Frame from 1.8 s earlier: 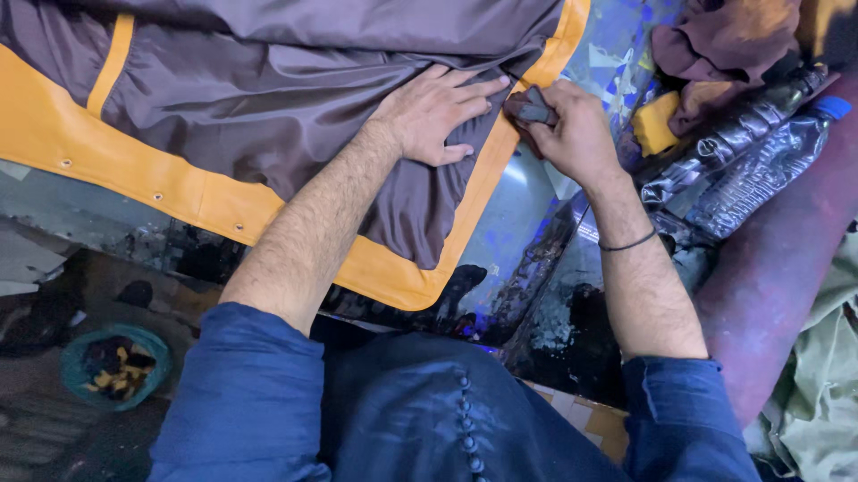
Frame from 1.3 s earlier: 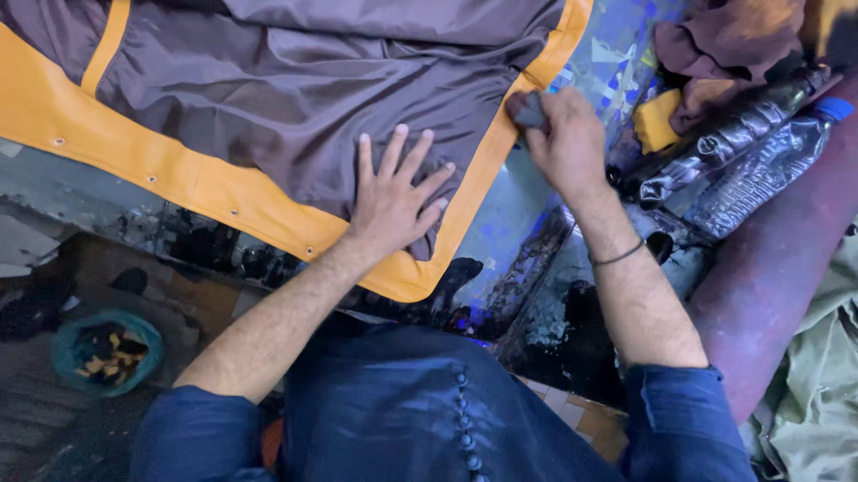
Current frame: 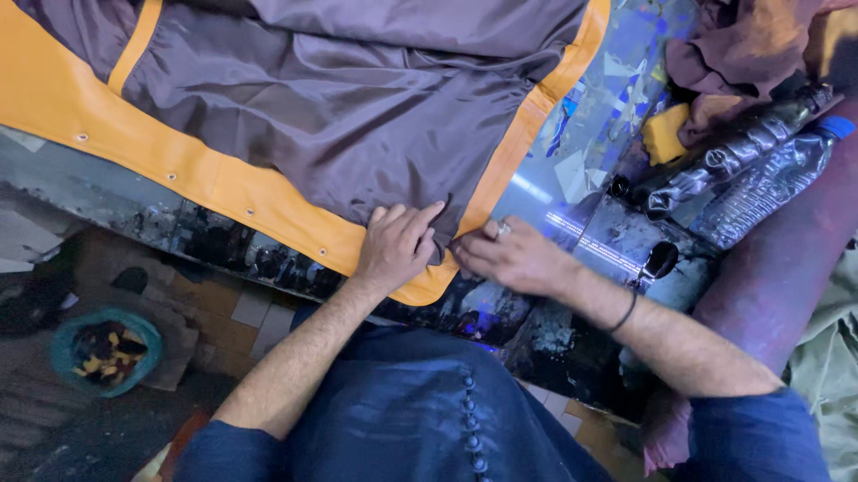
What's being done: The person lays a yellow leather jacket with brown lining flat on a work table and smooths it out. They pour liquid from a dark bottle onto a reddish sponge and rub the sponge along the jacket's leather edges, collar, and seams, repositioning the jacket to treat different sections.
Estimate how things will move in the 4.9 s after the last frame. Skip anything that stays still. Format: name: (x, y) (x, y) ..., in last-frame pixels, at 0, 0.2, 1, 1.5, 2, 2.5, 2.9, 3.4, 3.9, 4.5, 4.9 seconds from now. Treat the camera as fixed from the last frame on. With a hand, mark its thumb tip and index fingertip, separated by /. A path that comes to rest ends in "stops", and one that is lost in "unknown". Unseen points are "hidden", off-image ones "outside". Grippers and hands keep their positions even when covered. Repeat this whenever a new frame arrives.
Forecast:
yellow leather jacket with brown lining: (288, 67) (290, 76) (245, 82) outside (378, 36) (334, 7) (334, 7) (318, 11) (333, 6) outside outside
reddish sponge: (466, 250) (540, 124) (443, 287) (514, 357) (631, 347) (593, 341) (585, 344) (534, 278) (534, 281) (455, 254) (532, 287)
left hand: (429, 233)/(440, 202) (427, 233)/(437, 203) (436, 224)/(436, 204) (488, 177)/(476, 176) (499, 218)/(519, 197) (302, 237)/(327, 204) (448, 272)/(478, 264) (447, 264)/(474, 222) (493, 235)/(498, 209) (494, 227)/(492, 217) (478, 223)/(484, 206)
right hand: (484, 252)/(460, 235) (547, 138)/(527, 119) (466, 305)/(450, 272) (510, 353)/(524, 344) (616, 339)/(628, 336) (592, 358)/(602, 346) (577, 349)/(592, 345) (517, 273)/(526, 264) (522, 279)/(533, 273) (464, 275)/(486, 264) (515, 281)/(529, 277)

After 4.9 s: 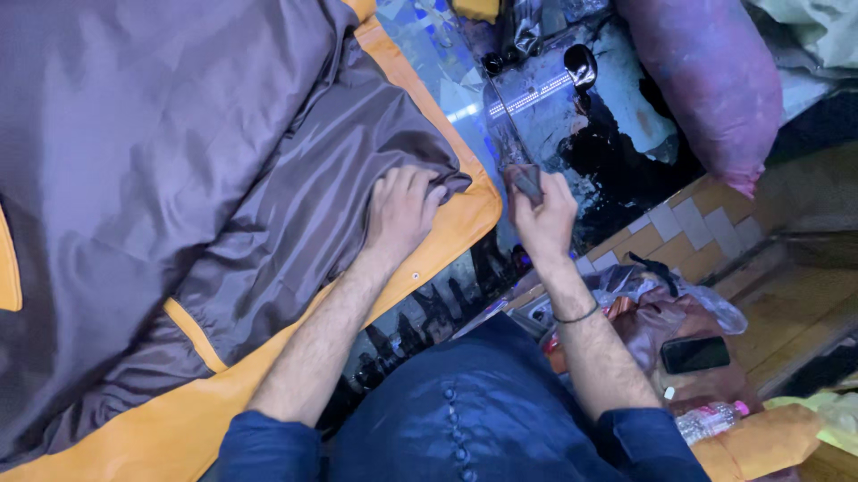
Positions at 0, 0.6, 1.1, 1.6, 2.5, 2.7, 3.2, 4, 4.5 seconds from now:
yellow leather jacket with brown lining: (181, 208) (133, 248) (111, 269) (106, 273) (53, 320) (43, 330) (34, 330) (68, 320) (125, 284)
reddish sponge: (524, 182) (425, 234) (441, 224) (434, 225) (328, 319) (332, 293) (378, 253) (354, 321) (404, 293)
left hand: (443, 192)/(432, 178) (395, 216)/(388, 216) (397, 209)/(389, 209) (342, 253)/(330, 242) (303, 262)/(297, 262) (304, 259)/(297, 260) (305, 261)/(297, 259) (302, 264)/(295, 263) (302, 268)/(294, 265)
right hand: (511, 193)/(515, 179) (431, 242)/(426, 224) (448, 236)/(440, 217) (439, 235)/(429, 218) (364, 307)/(345, 288) (346, 300)/(326, 285) (389, 262)/(357, 255) (376, 328)/(350, 319) (425, 296)/(407, 289)

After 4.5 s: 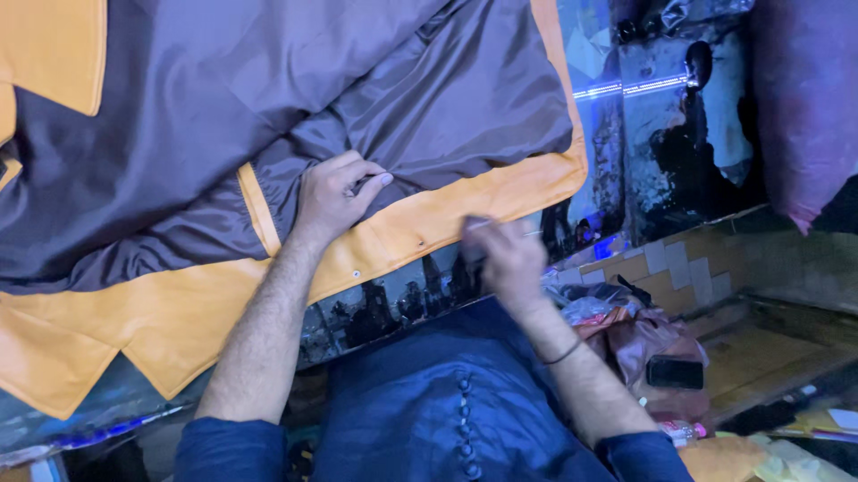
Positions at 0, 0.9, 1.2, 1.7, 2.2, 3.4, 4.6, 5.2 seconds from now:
yellow leather jacket with brown lining: (261, 120) (254, 113) (240, 121) (236, 121) (239, 119) (257, 100) (256, 69) (320, 55)
reddish sponge: (475, 236) (445, 237) (425, 233) (400, 258) (512, 205) (525, 210) (505, 172) (608, 186)
left hand: (388, 178)/(379, 174) (388, 177)/(379, 175) (389, 176)/(380, 174) (389, 176)/(381, 173) (395, 178)/(382, 172) (437, 169)/(426, 165) (422, 167)/(414, 160) (394, 213)/(390, 192)
right hand: (493, 244)/(479, 232) (479, 233)/(460, 218) (446, 234)/(426, 225) (429, 248)/(404, 236) (522, 209)/(499, 196) (558, 209)/(544, 199) (522, 180)/(526, 164) (607, 201)/(622, 176)

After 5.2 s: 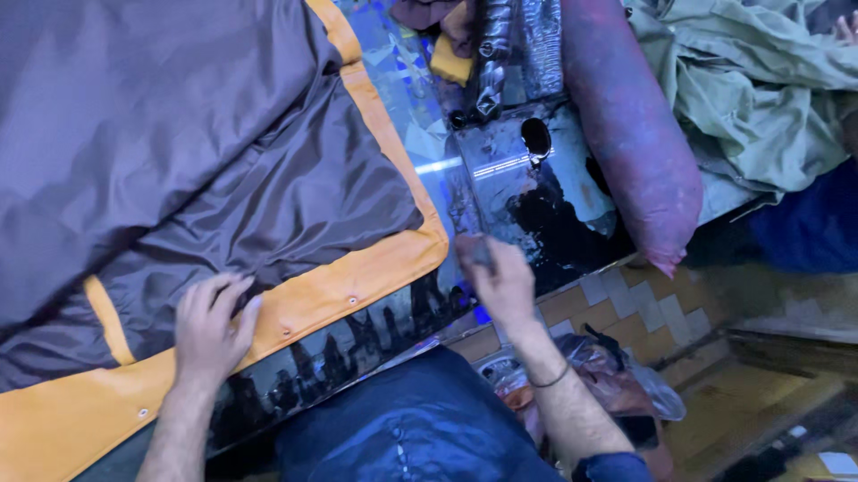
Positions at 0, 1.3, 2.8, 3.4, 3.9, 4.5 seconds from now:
yellow leather jacket with brown lining: (161, 174) (183, 212) stops
reddish sponge: (473, 252) (562, 198) (556, 197) (565, 184) (511, 228) (560, 218)
left hand: (254, 304)/(245, 285) (198, 370)/(194, 362) (200, 356)/(195, 354) (201, 359)/(197, 354) (245, 367)/(215, 346) (408, 249)/(404, 223)
right hand: (476, 266)/(483, 242) (581, 191)/(566, 188) (552, 199)/(555, 192) (556, 198)/(558, 191) (535, 231)/(529, 220) (555, 223)/(563, 217)

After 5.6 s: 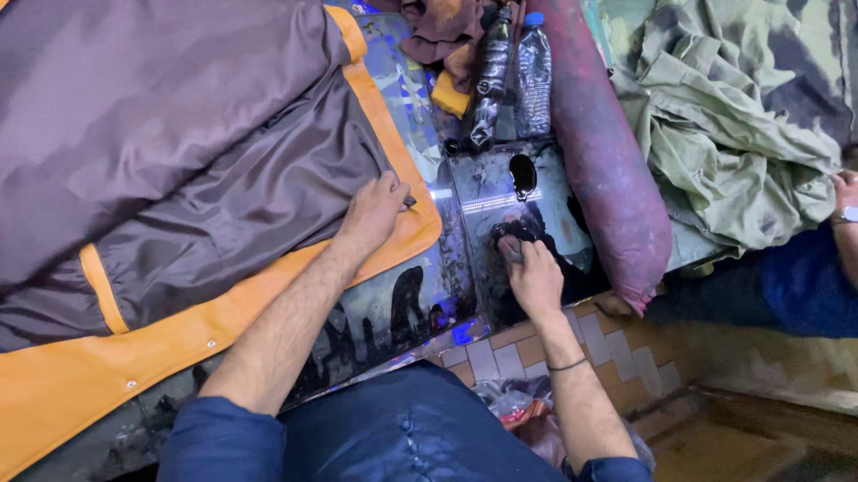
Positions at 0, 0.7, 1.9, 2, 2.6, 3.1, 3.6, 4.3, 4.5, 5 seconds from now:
yellow leather jacket with brown lining: (154, 161) (152, 181) (152, 181) (152, 181) (152, 181) (152, 181) (152, 181) (134, 170) (128, 169) (91, 175)
reddish sponge: (511, 250) (464, 297) (464, 290) (465, 286) (566, 246) (507, 252) (531, 236) (347, 255) (334, 254) (301, 114)
left hand: (404, 206)/(403, 196) (452, 315)/(442, 283) (455, 304)/(436, 289) (459, 301)/(431, 288) (330, 320)/(329, 300) (235, 356)/(212, 322) (223, 362)/(212, 319) outside outside outside
right hand: (517, 257)/(525, 248) (475, 316)/(494, 292) (477, 301)/(465, 282) (487, 297)/(464, 284) (558, 246)/(560, 233) (508, 258)/(510, 250) (537, 240)/(532, 238) (363, 257)/(358, 241) (349, 243)/(352, 223) (298, 92)/(297, 70)

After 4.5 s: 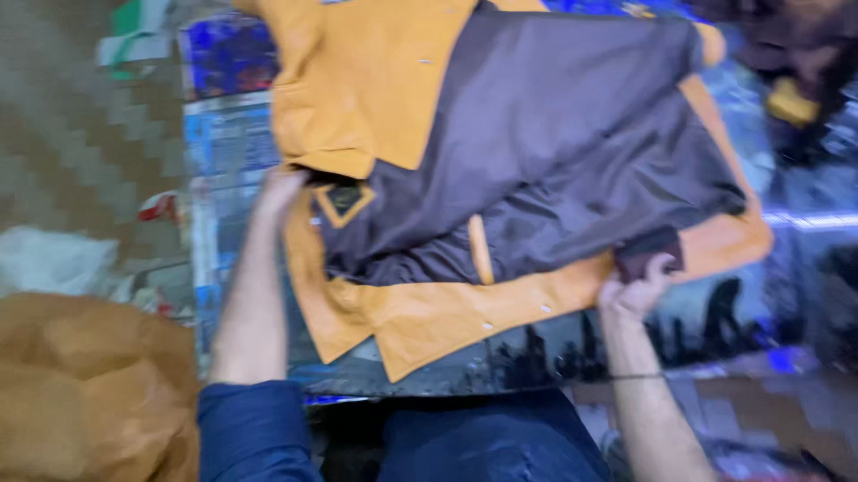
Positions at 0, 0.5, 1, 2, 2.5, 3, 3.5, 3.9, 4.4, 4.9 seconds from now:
yellow leather jacket with brown lining: (469, 167) (443, 171) (452, 223) (450, 215) (476, 193) (476, 193) (450, 205) (447, 206) (449, 210) (445, 213)
reddish sponge: (649, 254) (643, 124) (671, 50) (704, 139) outside outside outside outside (625, 224) (633, 176)
left hand: (319, 161)/(323, 152) (247, 323)/(260, 317) (415, 421)/(393, 436) (645, 219)/(647, 173) (637, 226)/(644, 188) (643, 223)/(652, 185) (611, 197)/(619, 173) (586, 172)/(572, 156) (579, 159)/(572, 161) (575, 159)/(571, 161)
right hand: (675, 246)/(671, 227) (652, 105)/(648, 85) (703, 19)/(687, 6) (729, 116)/(705, 102) outside outside outside outside (634, 230)/(633, 211) (632, 182)/(638, 163)

